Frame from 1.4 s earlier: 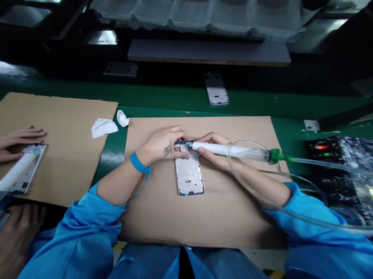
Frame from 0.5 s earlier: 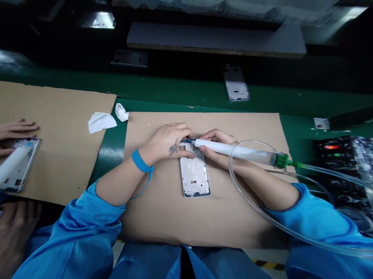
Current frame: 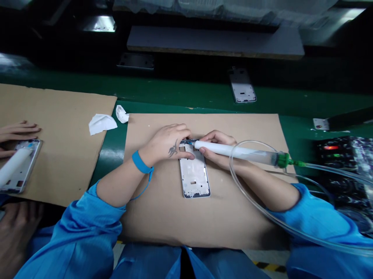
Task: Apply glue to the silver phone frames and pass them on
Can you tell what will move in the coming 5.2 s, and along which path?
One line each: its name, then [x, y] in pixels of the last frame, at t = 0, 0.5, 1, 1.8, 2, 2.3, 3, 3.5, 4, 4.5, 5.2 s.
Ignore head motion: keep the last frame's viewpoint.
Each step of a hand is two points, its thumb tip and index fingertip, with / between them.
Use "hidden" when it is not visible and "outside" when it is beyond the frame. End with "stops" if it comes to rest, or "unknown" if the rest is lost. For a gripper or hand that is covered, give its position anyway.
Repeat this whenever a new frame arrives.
white glue syringe with air hose: [239, 152] [240, 152] [241, 152] [242, 151] [243, 150] [244, 149] [244, 150] [244, 149] [241, 149] [243, 148] [250, 147]
silver phone frame: [194, 169] [194, 169] [195, 169] [195, 168] [196, 167] [195, 167] [193, 168] [192, 168] [192, 167] [193, 167] [163, 98]
left hand: [201, 162]/[189, 142] [199, 162]/[189, 142] [200, 162]/[189, 142] [199, 161]/[189, 142] [200, 162]/[189, 142] [199, 162]/[188, 142] [198, 162]/[188, 142] [198, 161]/[188, 142] [198, 161]/[189, 142] [198, 162]/[189, 142] [181, 130]/[158, 93]
right hand: [196, 149]/[201, 143] [196, 149]/[202, 145] [197, 149]/[202, 144] [197, 148]/[204, 144] [197, 148]/[205, 144] [199, 147]/[206, 144] [201, 145]/[206, 144] [200, 144]/[206, 142] [197, 145]/[203, 142] [200, 142]/[205, 142] [222, 127]/[219, 118]

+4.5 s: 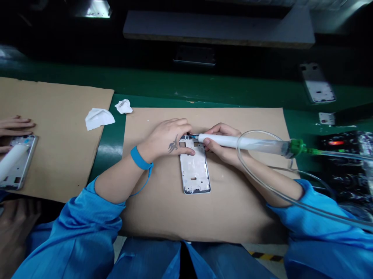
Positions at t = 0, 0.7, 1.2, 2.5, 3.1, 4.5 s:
white glue syringe with air hose: [245, 143] [252, 142] [252, 99] [262, 99] [251, 130] [240, 147]
silver phone frame: [194, 164] [165, 91] [248, 85] stops
silver phone frame: [195, 55] [195, 55] [195, 55] [219, 89] [188, 170] [187, 164]
left hand: [198, 158]/[189, 138] [180, 125]/[157, 85] [168, 111]/[169, 100] [171, 122]/[164, 114] [183, 150]/[184, 128] [195, 154]/[187, 139]
right hand: [200, 138]/[205, 137] [224, 121]/[221, 112] [226, 90]/[234, 79] [233, 106]/[246, 82] [239, 120]/[212, 122] [196, 146]/[203, 138]

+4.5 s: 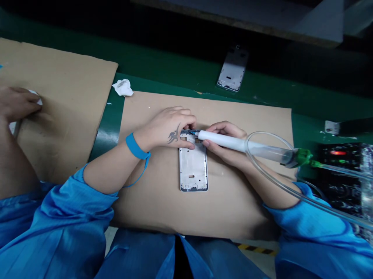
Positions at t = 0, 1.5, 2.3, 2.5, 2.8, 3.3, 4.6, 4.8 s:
white glue syringe with air hose: [247, 146] [250, 146] [253, 144] [254, 144] [255, 144] [254, 144] [249, 143] [253, 143]

